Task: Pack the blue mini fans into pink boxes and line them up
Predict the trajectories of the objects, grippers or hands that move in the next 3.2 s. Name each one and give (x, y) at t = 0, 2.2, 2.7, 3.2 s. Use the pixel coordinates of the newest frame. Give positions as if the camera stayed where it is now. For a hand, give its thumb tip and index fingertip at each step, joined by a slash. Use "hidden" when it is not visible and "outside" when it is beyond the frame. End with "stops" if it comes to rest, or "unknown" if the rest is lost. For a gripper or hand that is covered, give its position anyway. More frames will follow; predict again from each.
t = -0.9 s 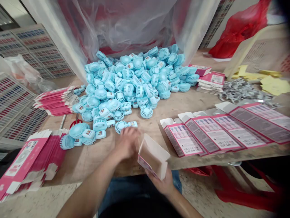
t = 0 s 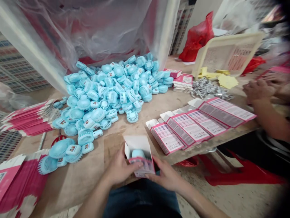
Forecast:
pink fan box: (140, 157) (154, 142) stops
pink fan box: hidden (124, 169) (133, 167) (130, 159)
left hand: (142, 163)/(135, 144) (125, 164)/(121, 137) (129, 168)/(135, 160) (120, 155)/(131, 158)

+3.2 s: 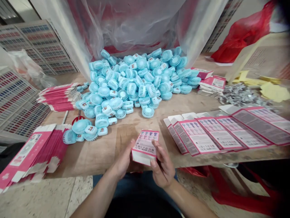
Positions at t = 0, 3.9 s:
pink fan box: (145, 147) (176, 134)
left hand: (135, 142)/(144, 147) (149, 146)/(162, 137)
right hand: (152, 162)/(157, 148) (172, 171)/(171, 153)

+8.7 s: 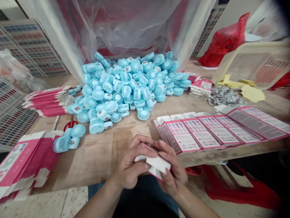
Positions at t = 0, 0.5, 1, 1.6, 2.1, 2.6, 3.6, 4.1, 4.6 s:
pink fan box: (154, 162) (144, 165) (139, 161) (132, 161) (132, 161) (132, 165) (178, 138) stops
pink fan box: hidden hidden hidden hidden hidden hidden (21, 155) (93, 135) (146, 155)
blue mini fan: (77, 133) (77, 133) (77, 133) (75, 134) (81, 129) (129, 166) hidden hidden hidden
left hand: (149, 161)/(157, 156) (149, 164)/(143, 155) (129, 154)/(135, 157) (88, 146)/(85, 139) (76, 149)/(69, 134) (126, 176)/(124, 147) (51, 141)/(36, 137) (100, 149)/(90, 121) (151, 156)/(145, 138)
right hand: (161, 167)/(160, 154) (153, 168)/(153, 155) (147, 172)/(149, 157) (135, 175)/(135, 160) (134, 175)/(134, 161) (134, 178)/(132, 160) (152, 168)/(148, 161) (149, 160)/(145, 152) (161, 170)/(153, 146)

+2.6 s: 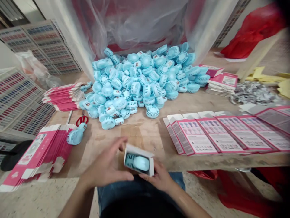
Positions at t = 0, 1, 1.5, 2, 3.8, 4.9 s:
pink fan box: (139, 162) (190, 138) stops
pink fan box: hidden (41, 144) (102, 130) (155, 153) (147, 161) (147, 148)
blue mini fan: (76, 136) (76, 136) (76, 136) (76, 136) (76, 136) (147, 146)
left hand: (133, 171)/(131, 143) (65, 133)/(52, 129) (109, 144)/(99, 116) (160, 155)/(154, 136) (136, 156)/(139, 142) (156, 156)/(149, 145)
right hand: (140, 175)/(139, 157) (160, 166)/(155, 159) (157, 158)/(153, 149) (170, 170)/(162, 145) unknown

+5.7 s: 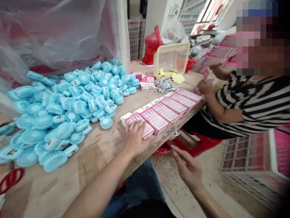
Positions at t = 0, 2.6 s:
pink fan box: (140, 126) (102, 145)
left hand: (149, 132)/(145, 121) (96, 193)/(103, 149)

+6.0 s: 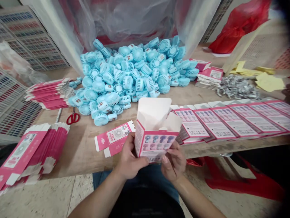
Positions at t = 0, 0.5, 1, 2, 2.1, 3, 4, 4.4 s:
pink fan box: (155, 134) (144, 150) (142, 147) (168, 132) (173, 129) (175, 125) stops
pink fan box: (116, 137) (116, 137) (116, 137) (116, 137) (116, 137) (171, 147) (161, 146) (158, 147)
blue mini fan: (103, 120) (103, 120) (123, 118) hidden hidden hidden hidden hidden
left hand: (152, 161)/(143, 138) (134, 145)/(137, 136) (112, 117)/(107, 101) unknown
right hand: (162, 155)/(165, 149) (142, 162)/(147, 144) (139, 159)/(141, 145) (181, 145)/(174, 139) (180, 147)/(173, 140) (179, 148)/(175, 131) (171, 150)/(173, 147) (163, 151)/(169, 145)

